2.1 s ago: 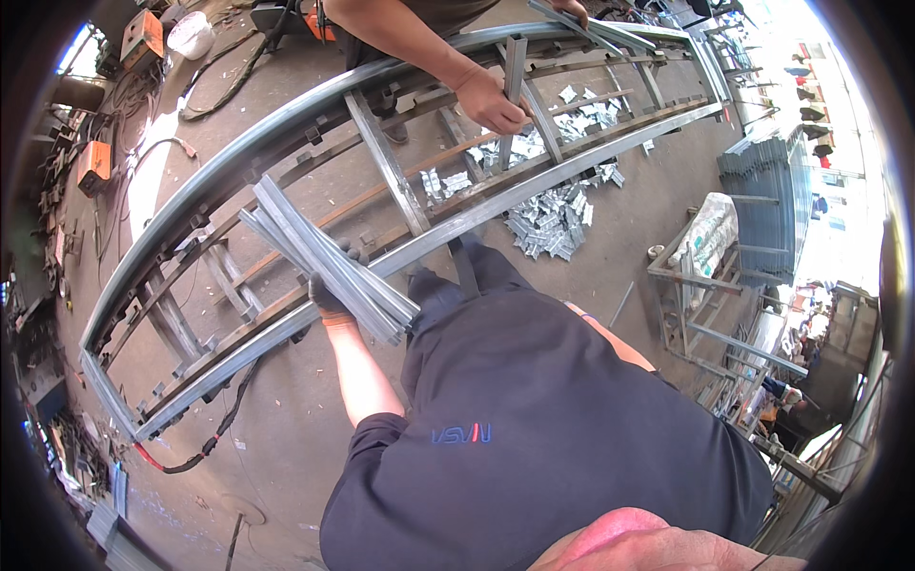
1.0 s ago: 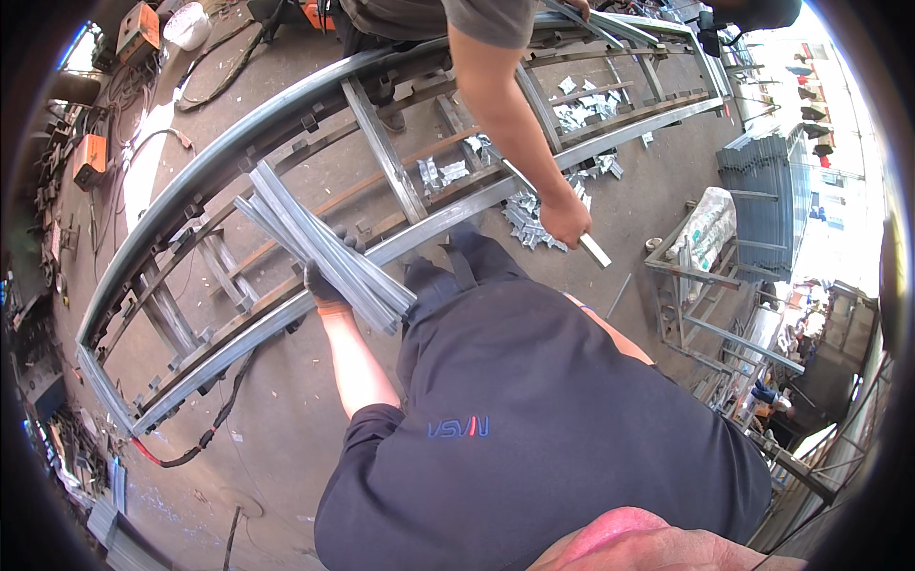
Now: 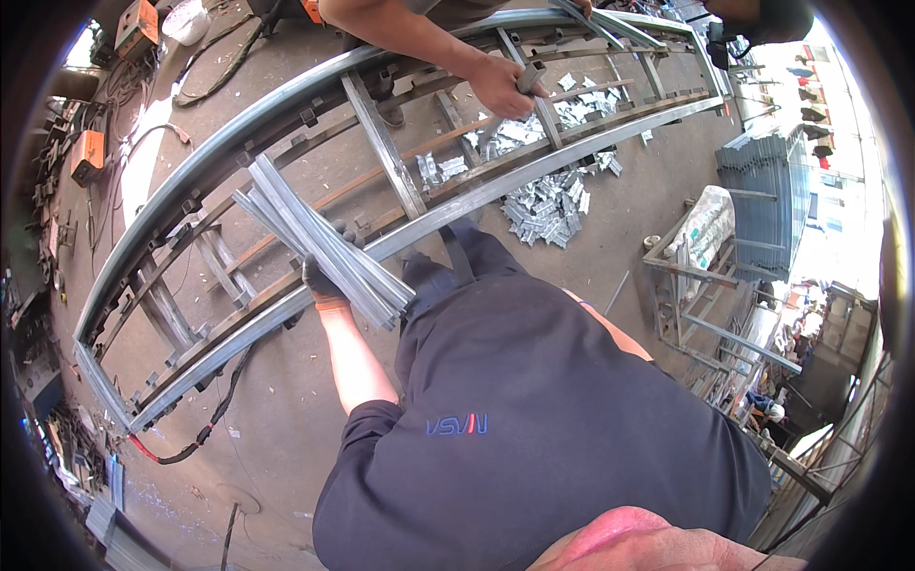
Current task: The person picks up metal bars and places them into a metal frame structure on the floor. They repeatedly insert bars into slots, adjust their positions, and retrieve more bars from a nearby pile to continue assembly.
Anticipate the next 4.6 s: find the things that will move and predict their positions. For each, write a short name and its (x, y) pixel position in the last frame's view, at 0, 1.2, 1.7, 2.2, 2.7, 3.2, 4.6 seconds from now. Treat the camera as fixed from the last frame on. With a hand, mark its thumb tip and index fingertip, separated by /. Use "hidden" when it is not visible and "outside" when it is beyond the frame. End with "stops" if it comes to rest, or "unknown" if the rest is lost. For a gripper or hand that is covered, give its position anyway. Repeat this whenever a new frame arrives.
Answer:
galvanized square metal bar: hidden hidden (580, 243) (442, 116) (436, 126) (430, 128) (445, 123)
right hand: (544, 316)/(548, 312) (544, 314)/(548, 311) (618, 282)/(612, 279) (468, 147)/(459, 149) (443, 137)/(437, 142) (436, 143)/(430, 144) (450, 141)/(440, 141)

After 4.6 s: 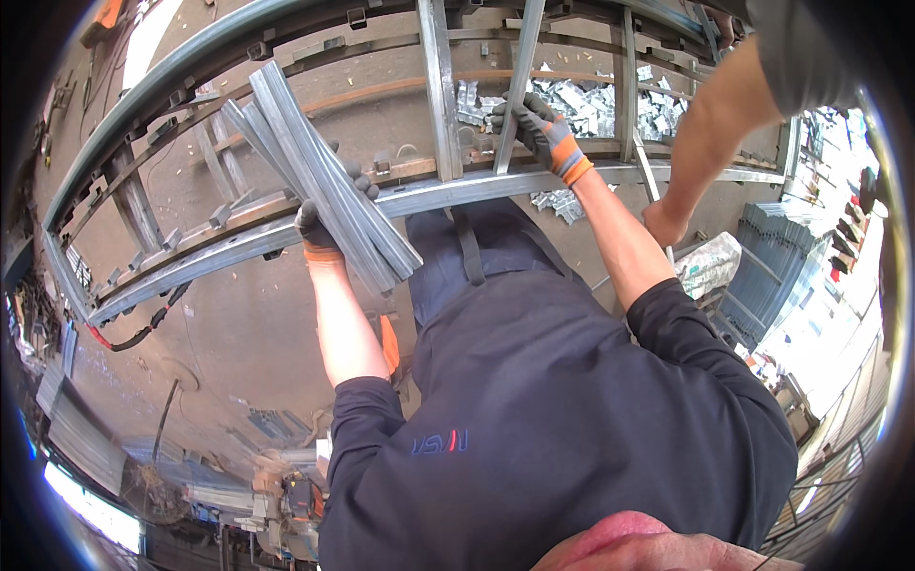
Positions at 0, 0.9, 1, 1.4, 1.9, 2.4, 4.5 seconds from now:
bundle of galvanized metal bars: (322, 178) (323, 178) (323, 179) (324, 176) (325, 176) (327, 176) (342, 193)
galvanized square metal bar: (520, 80) (496, 74) (497, 75) (499, 70) (502, 58) (589, 127) (514, 239)
left hand: (308, 208)/(338, 147) (307, 206)/(337, 147) (307, 206)/(337, 147) (308, 206)/(338, 147) (308, 203)/(341, 144) (309, 203)/(343, 142) (315, 198)/(356, 141)
right hand: (519, 104)/(505, 96) (495, 103)/(493, 96) (496, 101)/(492, 95) (487, 74)/(485, 77) (503, 40)/(493, 24) (537, 141)/(538, 120) (507, 266)/(505, 261)

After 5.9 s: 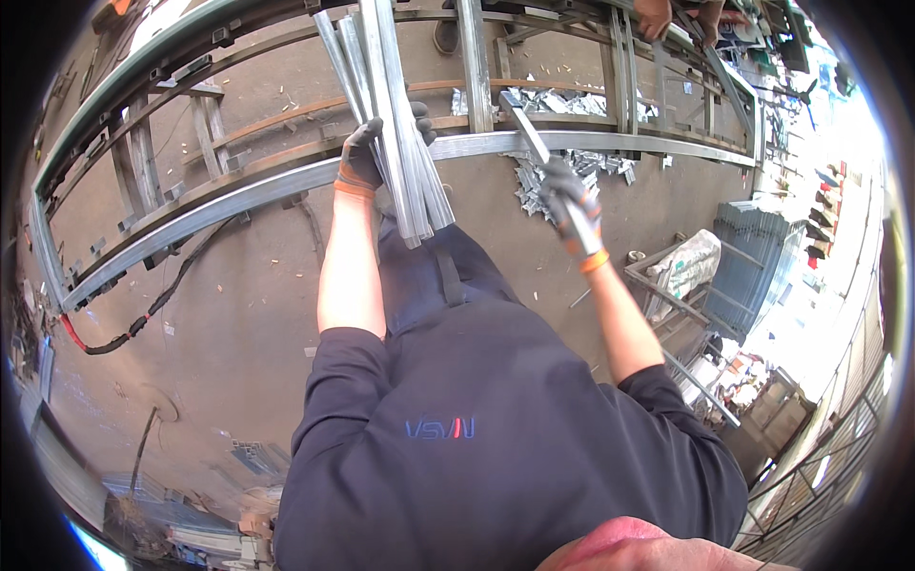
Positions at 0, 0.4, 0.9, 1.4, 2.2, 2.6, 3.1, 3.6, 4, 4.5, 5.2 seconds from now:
galvanized square metal bar: (550, 171) (564, 157) (548, 159) (549, 156) (560, 90) (558, 152) (543, 171) (535, 180) (542, 178) (576, 62) (621, 64)
right hand: (549, 182)/(547, 163) (552, 158)/(553, 145) (530, 186)/(530, 170) (532, 166)/(530, 145) (549, 103)/(538, 100) (539, 165)/(545, 156) (541, 204)/(540, 196) (535, 220)/(531, 208) (545, 203)/(537, 186) (593, 73)/(587, 63) (594, 62)/(595, 65)

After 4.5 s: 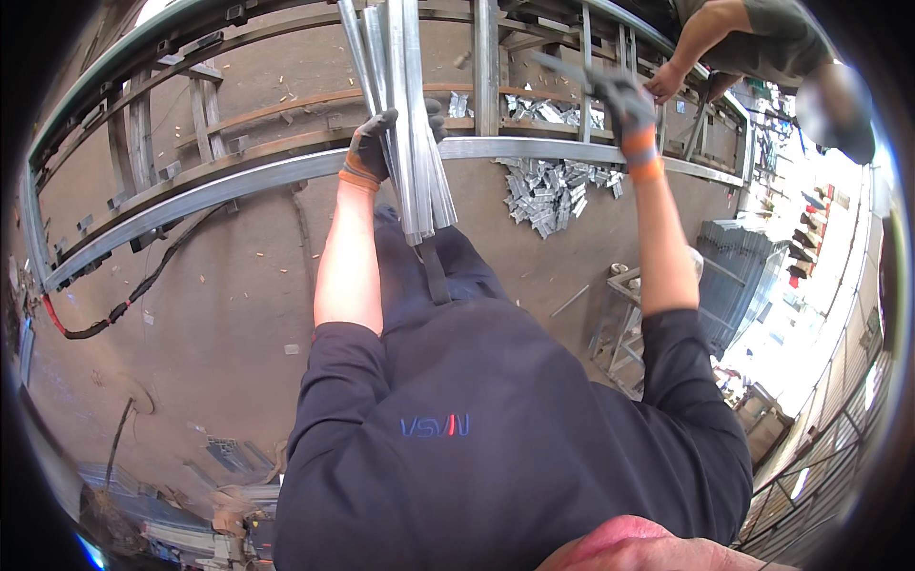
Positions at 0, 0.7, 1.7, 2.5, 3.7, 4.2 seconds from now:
bundle of galvanized metal bars: (402, 117) (395, 111) (388, 101) (387, 52) (210, 95) (210, 68)
galvanized square metal bar: (586, 76) (630, 81) (519, 69) (529, 51) stops
galvanized square metal bar: hidden hidden hidden hidden (460, 62) (438, 62)
left hand: (384, 110)/(431, 99) (383, 112)/(418, 91) (374, 102)/(383, 70) (387, 74)/(414, 48) (154, 131)/(224, 47) (157, 123)/(237, 36)
right hand: (601, 87)/(596, 77) (603, 77)/(603, 80) (500, 76)/(505, 82) (440, 143)/(454, 107) (448, 104)/(445, 89) (425, 90)/(437, 109)

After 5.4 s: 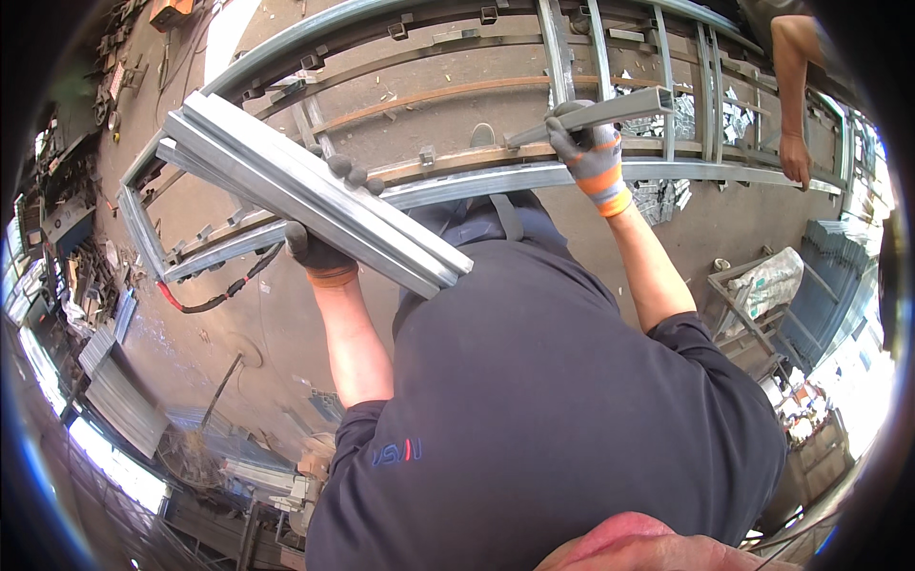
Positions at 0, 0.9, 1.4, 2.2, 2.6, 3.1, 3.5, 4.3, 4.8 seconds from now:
bundle of galvanized metal bars: (312, 194) (284, 214) (297, 197) (301, 198) (301, 194) (299, 199) (305, 199) (319, 205) (319, 206)
galvanized square metal bar: (589, 116) (593, 182) (577, 185) (540, 211) (542, 207) (574, 150) (556, 183) (547, 201) (546, 190)
left hand: (283, 236)/(315, 149) (261, 232)/(283, 180) (277, 201)/(302, 164) (273, 208)/(301, 163) (277, 205)/(305, 160) (276, 209)/(305, 164) (280, 204)/(309, 163) (287, 195)/(317, 168) (286, 195)/(314, 166)
right hand: (552, 129)/(556, 118) (563, 175)/(568, 159) (552, 190)/(557, 166) (546, 268)/(557, 223) (569, 291)/(572, 234) (624, 194)/(596, 145) (590, 243)/(579, 184) (577, 266)/(573, 223) (574, 245)/(572, 237)

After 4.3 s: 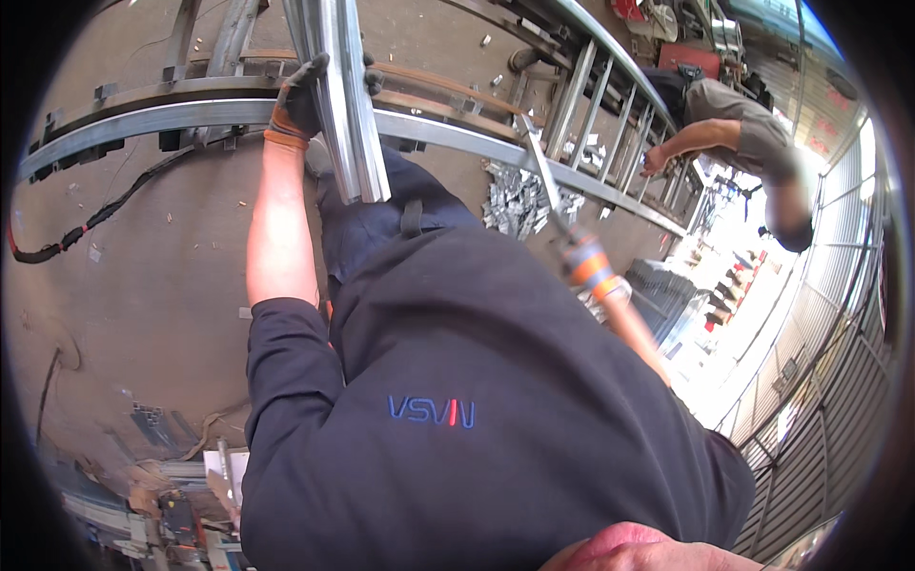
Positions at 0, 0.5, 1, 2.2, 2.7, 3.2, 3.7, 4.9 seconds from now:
bundle of galvanized metal bars: (340, 93) (339, 94) (342, 94) (345, 110) (342, 97) (343, 94) (343, 88) (375, 55)
galvanized square metal bar: (548, 183) (550, 173) (574, 147) (548, 146) (530, 144) (556, 158) (594, 175) (575, 96)
left hand: (316, 56)/(364, 51) (316, 56)/(362, 46) (314, 56)/(361, 49) (318, 62)/(361, 60) (306, 63)/(361, 59) (322, 57)/(368, 58) (327, 56)/(371, 61) (369, 54)/(384, 42)
right hand: (567, 238)/(562, 205) (568, 221)/(560, 216) (584, 166)/(564, 150) (550, 174)/(536, 168) (550, 177)/(541, 170) (563, 187)/(549, 185) (593, 215)/(584, 214) (587, 70)/(575, 78)

